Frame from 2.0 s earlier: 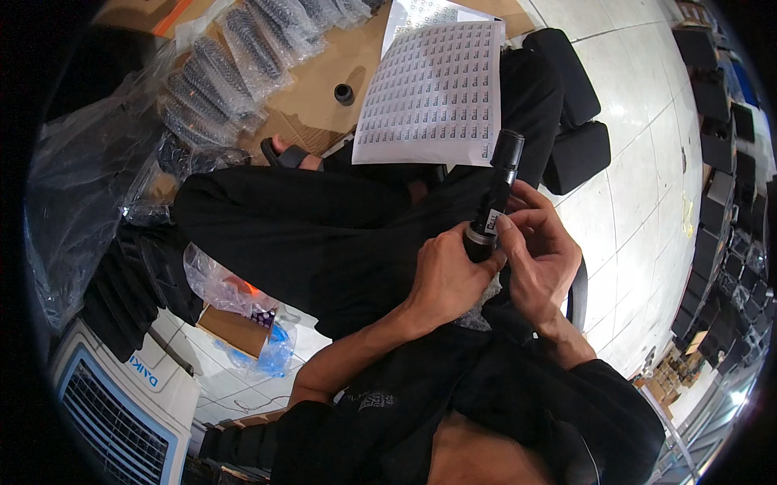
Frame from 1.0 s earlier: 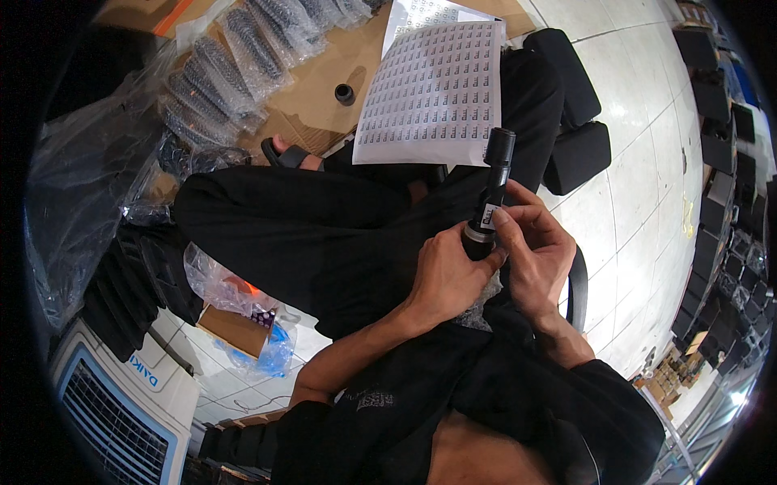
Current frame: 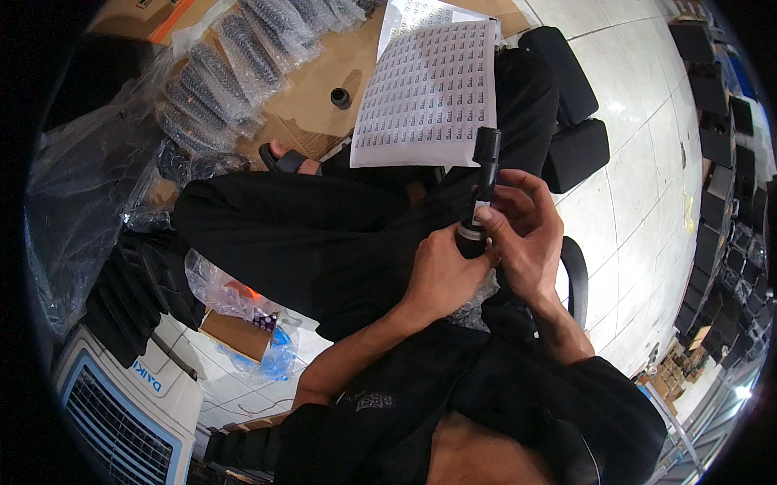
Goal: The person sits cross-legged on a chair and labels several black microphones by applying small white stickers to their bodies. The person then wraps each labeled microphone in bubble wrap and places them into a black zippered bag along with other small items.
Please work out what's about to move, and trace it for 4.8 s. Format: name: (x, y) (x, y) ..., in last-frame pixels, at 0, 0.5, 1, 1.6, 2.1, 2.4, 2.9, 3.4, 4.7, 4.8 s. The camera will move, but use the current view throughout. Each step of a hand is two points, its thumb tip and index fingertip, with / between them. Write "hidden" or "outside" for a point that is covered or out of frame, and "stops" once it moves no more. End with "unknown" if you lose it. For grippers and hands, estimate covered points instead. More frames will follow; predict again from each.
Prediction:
black microphone: (475, 223) (468, 223) (426, 224) (375, 230) (380, 225) (362, 223) (361, 213) stops
white sticker sheet: (430, 98) (430, 98) (430, 98) (512, 102) (584, 134) (583, 131) (568, 97) stops
bubble wrap sleeve: (475, 308) (470, 304) (443, 298) (419, 292) (420, 287) (408, 279) (406, 264) stops
small white logo sticker: (481, 212) (474, 210) (422, 207) (358, 205) (362, 200) (343, 201) (342, 195) stops
left hand: (495, 251)/(482, 242) (491, 250)/(483, 245) (460, 246)/(457, 246) (399, 229)/(399, 228) (407, 227)/(403, 226) (384, 221)/(388, 223) (379, 209)/(388, 211) stops
right hand: (478, 214)/(500, 174) (474, 213)/(485, 169) (506, 170)/(504, 155) (574, 137)/(564, 145) (577, 186)/(573, 195) (573, 118)/(580, 129) (417, 38)/(403, 30) (405, 44)/(399, 36) stops

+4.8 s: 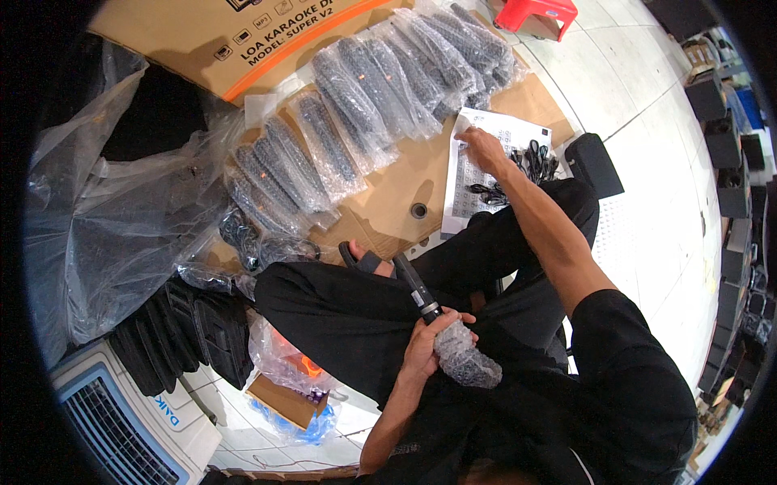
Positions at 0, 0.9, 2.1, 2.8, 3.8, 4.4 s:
black microphone: (432, 313) (433, 313) (432, 312) (449, 322) (457, 377) (448, 367)
bubble wrap sleeve: (467, 358) (468, 357) (467, 357) (467, 384) (408, 422) (396, 409)
small square QC sticker: hidden hidden hidden (472, 232) (514, 348) (503, 346)
small white logo sticker: (418, 298) (420, 297) (418, 297) (446, 307) (471, 370) (461, 361)
left hand: (450, 312)/(457, 315) (453, 312)/(458, 312) (451, 312)/(456, 315) (476, 333)/(470, 340) (464, 404)/(442, 393) (452, 399)/(428, 387)
right hand: (465, 149)/(458, 141) (470, 147)/(463, 143) (469, 144)/(465, 139) (483, 223)/(470, 216) (511, 345)/(515, 337) (502, 343)/(509, 341)

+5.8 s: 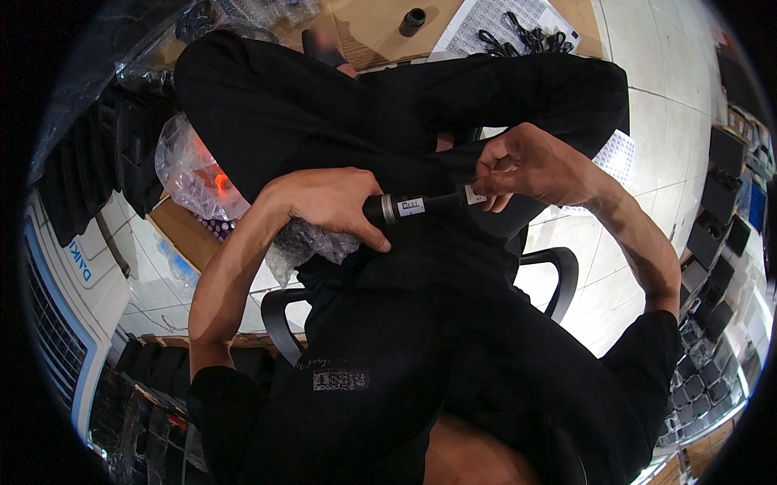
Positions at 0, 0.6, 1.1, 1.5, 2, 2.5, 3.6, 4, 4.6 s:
black microphone: (392, 209) (392, 210) (391, 211) (388, 210) (386, 202) (392, 182) (388, 185) (388, 187) (410, 189)
bubble wrap sleeve: (307, 247) (307, 247) (308, 248) (308, 247) (310, 250) (387, 248) (388, 252) (390, 255) (390, 262)
small square QC sticker: (475, 194) (474, 196) (472, 197) (470, 195) (467, 175) (467, 99) (452, 97) stops
small white logo sticker: (410, 206) (410, 208) (408, 208) (406, 208) (404, 198) (400, 174) (392, 177) (394, 180) (398, 181)
left hand: (383, 251)/(358, 230) (383, 253)/(358, 230) (382, 251)/(359, 229) (381, 251)/(356, 228) (389, 243)/(363, 223) (421, 202)/(396, 200) (423, 205)/(397, 205) (422, 207)/(399, 208) (431, 222)/(412, 219)
right hand: (476, 185)/(483, 193) (474, 184)/(484, 193) (472, 185)/(482, 192) (473, 170)/(473, 168) (504, 141)/(491, 150) (491, 112)/(482, 107) (467, 107)/(464, 111) (465, 108)/(463, 112) (470, 87)/(447, 69)

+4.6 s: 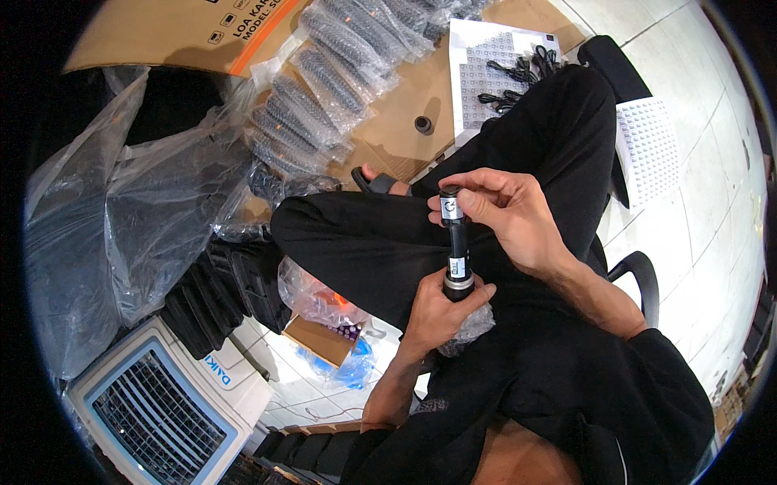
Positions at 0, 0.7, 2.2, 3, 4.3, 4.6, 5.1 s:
black microphone: (459, 275) (469, 266) (451, 268) (472, 279) (466, 295) (484, 290) (472, 296)
black microphone battery cover: (424, 125) (424, 125) (426, 120) (433, 156) (468, 259) (486, 259) (483, 259)
bubble wrap sleeve: (470, 327) (479, 326) (462, 327) (469, 343) (467, 352) stops
small square QC sticker: (450, 209) (462, 201) (436, 196) (479, 196) hidden hidden hidden
small white logo sticker: (458, 267) (471, 257) (454, 251) (483, 259) hidden hidden hidden
left hand: (491, 289)/(480, 290) (497, 276)/(478, 282) (482, 272)/(475, 283) (497, 287)/(485, 292) (506, 293)/(488, 292) stops
right hand: (457, 195)/(442, 184) (460, 175)/(453, 189) (417, 130)/(422, 109) (426, 110)/(404, 99) (470, 233)/(451, 192) (479, 221)/(468, 186) (471, 236)/(471, 202)

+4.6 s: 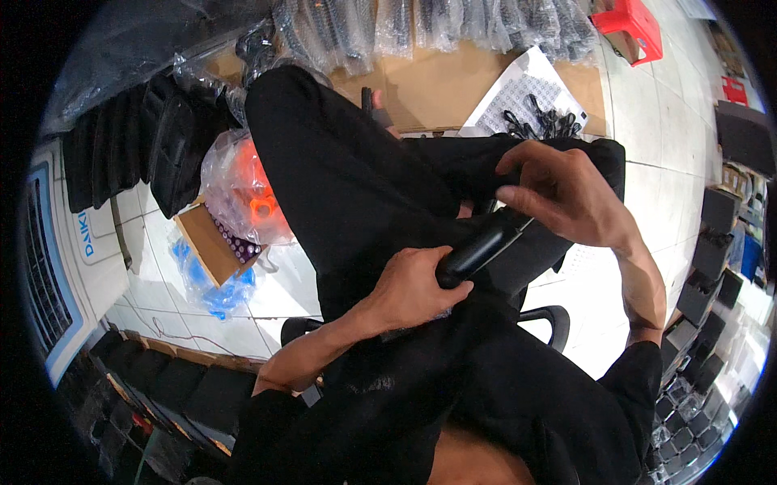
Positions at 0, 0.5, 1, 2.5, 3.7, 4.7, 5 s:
black microphone: (453, 270) (451, 270) (446, 267) (400, 212) (425, 186) stops
black microphone: hidden hidden hidden hidden (544, 9) (461, 266) (448, 275)
black microphone battery cover: (488, 241) (487, 240) (486, 238) (440, 217) hidden hidden hidden
bubble wrap sleeve: (410, 329) (409, 326) (412, 314) (395, 215) (426, 175) stops
bubble wrap sleeve: hidden hidden hidden hidden (544, 9) (469, 258) (439, 315)
left hand: (467, 286)/(449, 275) (462, 285)/(445, 277) (457, 279)/(438, 272) (379, 221)/(379, 169) (362, 175)/(344, 163) (448, 256)/(450, 237) (427, 329)/(420, 278)
right hand: (509, 204)/(506, 171) (496, 213)/(501, 185) (488, 208)/(508, 200) (444, 242)/(453, 212) (528, 24)/(550, 32) (568, 188)/(511, 154) (447, 262)/(432, 212)

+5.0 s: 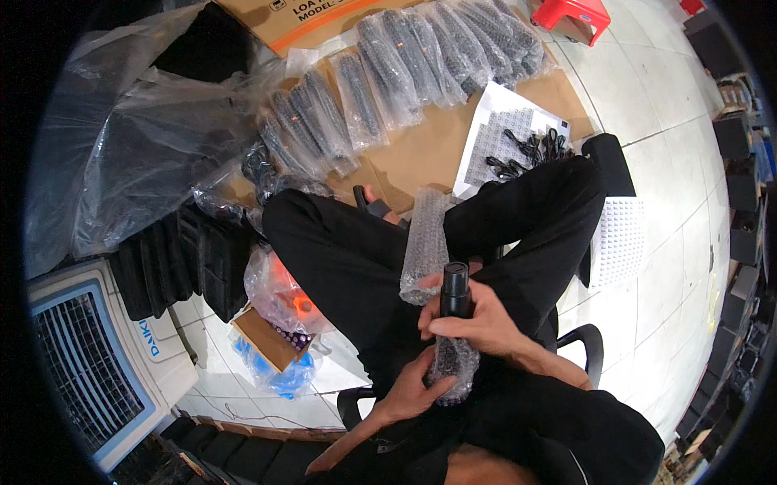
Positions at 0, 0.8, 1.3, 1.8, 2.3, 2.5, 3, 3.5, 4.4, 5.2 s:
black microphone: (454, 333) (466, 353) (472, 341) (462, 347) (459, 349) (468, 347) (428, 326) (438, 322) (443, 315) (490, 300)
white sticker sheet: (619, 240) (619, 240) (619, 240) (619, 240) (619, 240) (619, 240) (619, 240) (619, 240) (619, 240) (635, 215)
black microphone battery cover: (455, 293) (477, 312) (491, 302) (481, 309) (477, 309) (484, 302) (453, 135) (434, 142) stops
bubble wrap sleeve: (453, 367) (473, 388) (462, 385) (454, 389) (453, 390) (453, 389) (436, 381) (445, 376) (455, 366) (508, 350)
left hand: (451, 380)/(441, 338) (486, 368)/(478, 362) (489, 353)/(471, 356) (485, 359)/(464, 362) (483, 361)/(465, 364) (482, 364)/(471, 363) (452, 346)/(451, 347) (465, 340)/(462, 340) (467, 332)/(466, 334) (519, 329)/(529, 305)
right hand: (435, 329)/(422, 288) (455, 299)/(455, 303) (500, 282)/(508, 257) (499, 287)/(484, 260) (492, 286)/(481, 261) (508, 278)/(501, 257) (451, 133)/(461, 124) (434, 188)/(444, 187) (611, 192)/(598, 193) (608, 248)/(613, 248)

